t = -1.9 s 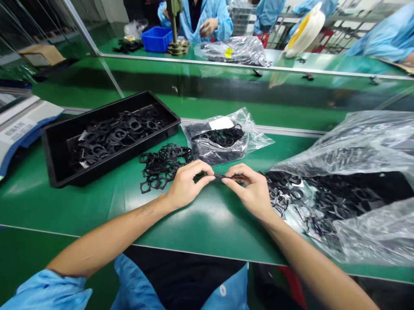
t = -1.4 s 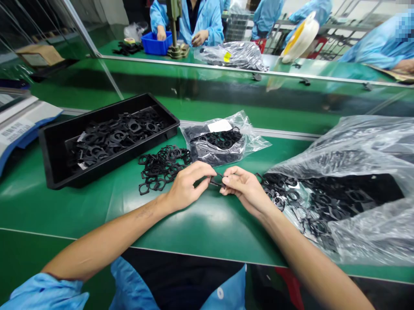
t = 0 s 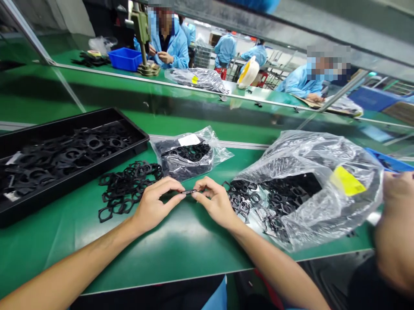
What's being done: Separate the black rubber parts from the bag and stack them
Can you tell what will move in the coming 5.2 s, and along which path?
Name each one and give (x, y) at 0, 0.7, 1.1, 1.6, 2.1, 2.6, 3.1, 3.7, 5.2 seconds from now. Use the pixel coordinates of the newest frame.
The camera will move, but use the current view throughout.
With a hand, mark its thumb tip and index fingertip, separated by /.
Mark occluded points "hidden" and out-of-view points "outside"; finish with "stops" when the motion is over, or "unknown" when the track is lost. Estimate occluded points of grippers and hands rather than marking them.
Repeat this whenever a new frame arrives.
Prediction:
left hand: (183, 193)/(183, 193) (185, 195)/(186, 196) (185, 195)/(187, 194) (185, 189)/(183, 188) (185, 188)/(184, 187) (187, 191)/(186, 189) (187, 189)/(182, 186) stops
right hand: (191, 192)/(195, 192) (190, 192)/(186, 194) (186, 192)/(187, 194) (190, 185)/(196, 185) (188, 187)/(193, 187) (189, 187)/(197, 189) (188, 186)/(196, 186) (187, 187)/(193, 186) (187, 188)/(189, 183)

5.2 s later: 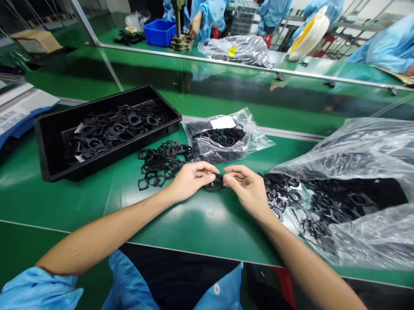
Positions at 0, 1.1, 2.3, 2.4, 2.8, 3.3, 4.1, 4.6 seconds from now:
left hand: (219, 176)/(217, 172) (220, 176)/(217, 171) (219, 179)/(215, 172) (219, 179)/(215, 173) (219, 184)/(213, 180) (220, 180)/(215, 176) (219, 175)/(213, 172) (218, 175)/(212, 171)
right hand: (221, 176)/(222, 171) (224, 178)/(224, 181) (221, 177)/(222, 185) (220, 177)/(222, 185) (219, 176)/(219, 182) (221, 178)/(221, 175) stops

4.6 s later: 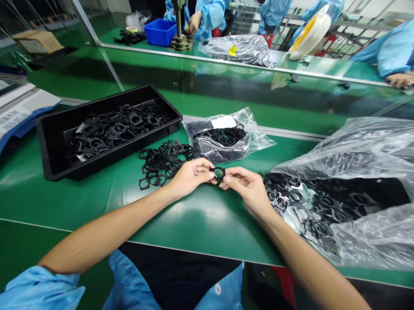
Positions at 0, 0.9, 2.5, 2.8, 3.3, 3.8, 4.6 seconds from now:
black rubber frame with round hole: hidden hidden hidden hidden hidden (236, 189) (241, 175)
thin black rubber gasket: hidden hidden (201, 168) (201, 168) (206, 182) (208, 179) (211, 175)
left hand: (219, 175)/(213, 170) (216, 181)/(212, 174) (166, 113)/(170, 113) (190, 151)/(195, 152) (196, 177)/(211, 176) unknown
right hand: (222, 177)/(222, 174) (218, 186)/(220, 180) (215, 179)/(211, 181) (216, 183)/(212, 188) (233, 175)/(229, 174) (240, 198)/(238, 185) (242, 180)/(240, 176)

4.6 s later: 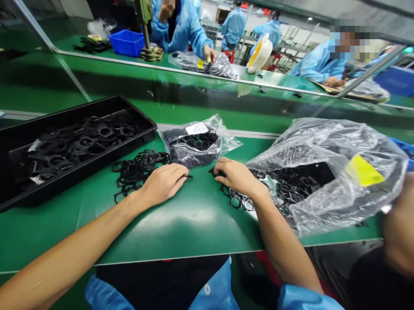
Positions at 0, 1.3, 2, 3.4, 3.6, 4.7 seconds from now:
black rubber frame with round hole: (216, 173) (193, 174) (194, 174) (192, 175) (192, 175) (189, 170)
left hand: (185, 177)/(186, 177) (187, 177)/(190, 178) (188, 177)/(192, 168) (187, 178)/(193, 169) (187, 177)/(193, 169) (184, 169)/(184, 169)
right hand: (217, 178)/(215, 175) (192, 171)/(191, 171) (193, 172)/(197, 175) (191, 173)/(194, 177) (190, 174)/(193, 177) (194, 171)/(194, 176)

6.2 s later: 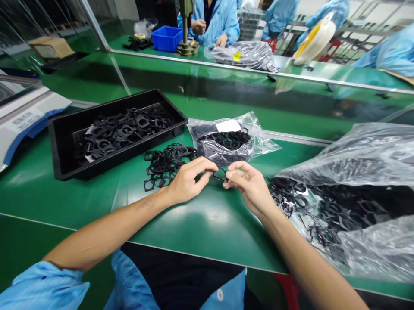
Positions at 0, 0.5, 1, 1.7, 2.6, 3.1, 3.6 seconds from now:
left hand: (210, 172)/(216, 172) (212, 172)/(215, 172) (214, 173)/(213, 175) (220, 174)/(212, 170) (221, 181)/(216, 176) (220, 180)/(216, 176) (220, 175)/(214, 172)

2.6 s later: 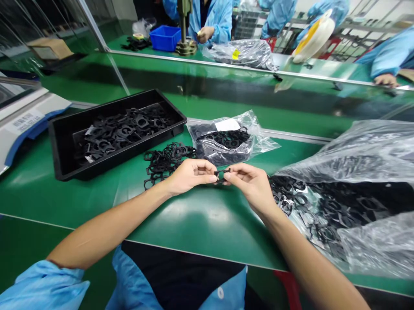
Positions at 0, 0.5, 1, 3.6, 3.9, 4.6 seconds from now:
black rubber frame with round hole: (221, 177) (221, 176) (219, 173) (213, 185) (211, 182) (218, 177)
right hand: (222, 173)/(226, 172) (223, 174)/(227, 173) (220, 172)/(225, 172) (212, 189)/(216, 187) (219, 186)/(221, 187) (221, 174)/(221, 175)

